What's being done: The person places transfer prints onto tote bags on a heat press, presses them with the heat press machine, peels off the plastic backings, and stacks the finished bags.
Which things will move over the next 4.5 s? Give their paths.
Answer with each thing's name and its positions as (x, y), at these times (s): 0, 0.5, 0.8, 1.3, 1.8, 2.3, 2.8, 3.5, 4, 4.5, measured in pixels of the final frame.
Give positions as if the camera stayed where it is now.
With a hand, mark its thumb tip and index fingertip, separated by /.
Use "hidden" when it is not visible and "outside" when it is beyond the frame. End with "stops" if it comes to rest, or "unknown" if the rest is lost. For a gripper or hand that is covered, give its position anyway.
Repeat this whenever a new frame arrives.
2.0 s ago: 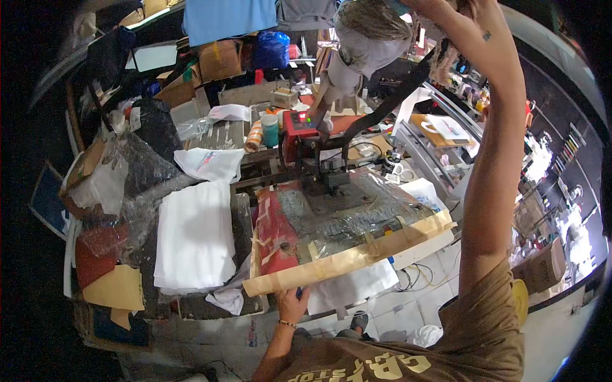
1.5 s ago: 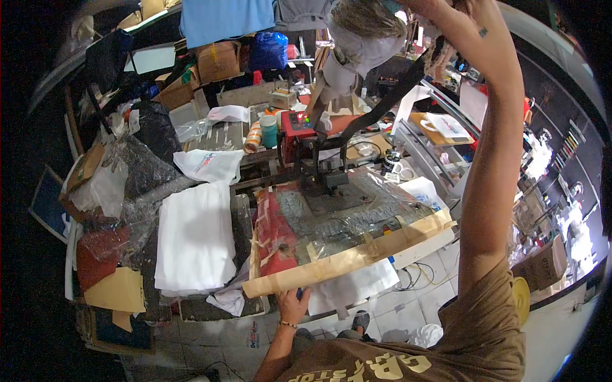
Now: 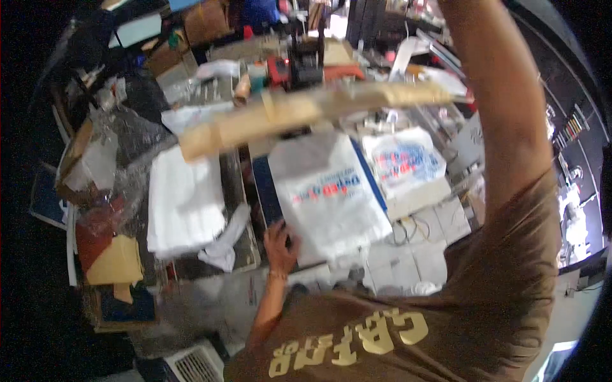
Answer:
heat press upper platen with lever handle: (318, 117) (311, 89) (311, 89) (311, 89) (311, 89) (311, 89) (314, 94) (310, 147) (293, 165) (298, 168)
white tote bag with DepED logo: (327, 196) (327, 196) (327, 196) (327, 196) (327, 196) (307, 198) (177, 193) (173, 189) stops
clear plastic transfer backing: (325, 189) (325, 189) (325, 189) (325, 189) (325, 189) (309, 194) (170, 195) stops

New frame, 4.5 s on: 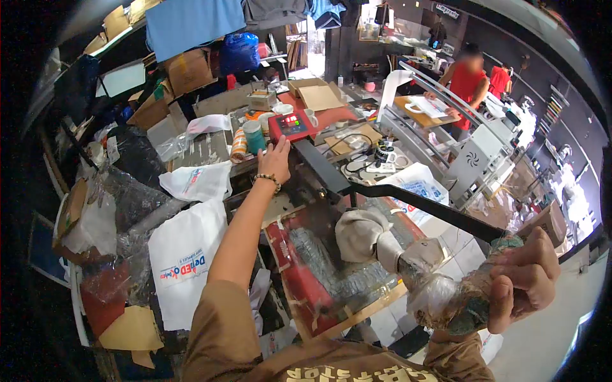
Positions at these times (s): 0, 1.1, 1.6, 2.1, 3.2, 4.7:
heat press upper platen with lever handle: (339, 250) (338, 245) (341, 243) (352, 242) (366, 266) (342, 204)
left hand: (282, 167)/(287, 138) (280, 169)/(285, 139) (280, 169)/(285, 139) (281, 169)/(286, 139) (327, 264)/(315, 232) (198, 277)/(194, 268)
right hand: (489, 280)/(500, 268) (492, 284)/(500, 273) (491, 292)/(500, 278) (482, 297)/(488, 287) (525, 212)/(527, 227) outside

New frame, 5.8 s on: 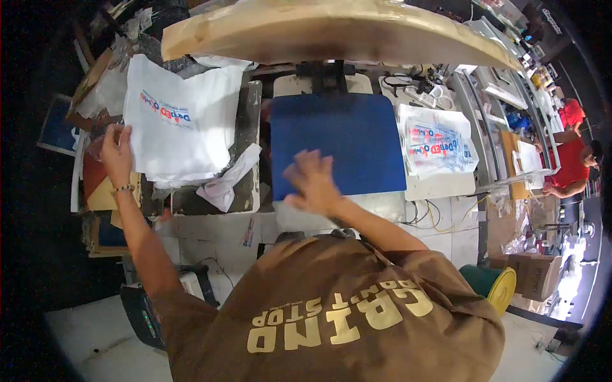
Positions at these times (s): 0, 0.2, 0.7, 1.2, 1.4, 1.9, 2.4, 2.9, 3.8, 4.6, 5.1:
white tote bag with DepED logo: (180, 119) (171, 150) (270, 193) (342, 163) stops
clear plastic transfer backing: (166, 110) (176, 135) (301, 182) (348, 159) stops
left hand: (128, 126)/(124, 129) (123, 137)/(119, 141) (227, 197)/(217, 195) (290, 193)/(280, 191) (300, 172)/(290, 163) (312, 149)/(310, 144) (319, 163)/(320, 158) (382, 180)/(382, 172) (376, 167)/(373, 166) (377, 170)/(374, 167) (378, 161)/(382, 149)
right hand: (289, 200)/(293, 174) (280, 178)/(282, 159) (317, 201)/(301, 198) (375, 157)/(387, 141) (376, 161)/(396, 137) (379, 182)/(391, 161) (380, 182)/(395, 160) (384, 188)/(398, 164) (384, 189)/(394, 168) (383, 187)/(394, 169) (383, 184)/(394, 167)

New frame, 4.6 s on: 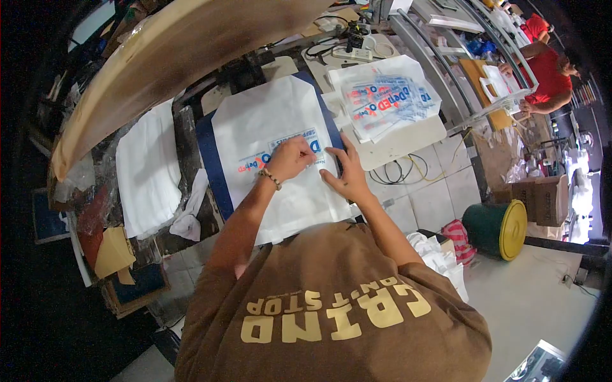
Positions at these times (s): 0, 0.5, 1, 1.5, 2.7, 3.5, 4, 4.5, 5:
white tote bag with DepED logo: (275, 160) (275, 160) (275, 160) (275, 160) (275, 160) (275, 160) (275, 160) (279, 161) (335, 181)
clear plastic transfer backing: (277, 157) (277, 157) (277, 157) (277, 157) (278, 160) (264, 174) (245, 191) hidden hidden
left hand: (312, 155)/(308, 153) (309, 146)/(309, 132) (312, 130)/(315, 123) (302, 149)/(303, 148) (294, 178)/(298, 177) (283, 204)/(288, 203) (269, 224)/(270, 225) (236, 286)/(233, 289) (252, 254)/(250, 256)
right hand: (324, 171)/(330, 148) (323, 168)/(329, 146) (326, 142)/(324, 122) (328, 136)/(323, 122) (321, 140)/(322, 122) (322, 139)/(323, 122) (322, 140)/(322, 122) (327, 175)/(346, 166) (379, 222)/(390, 218)

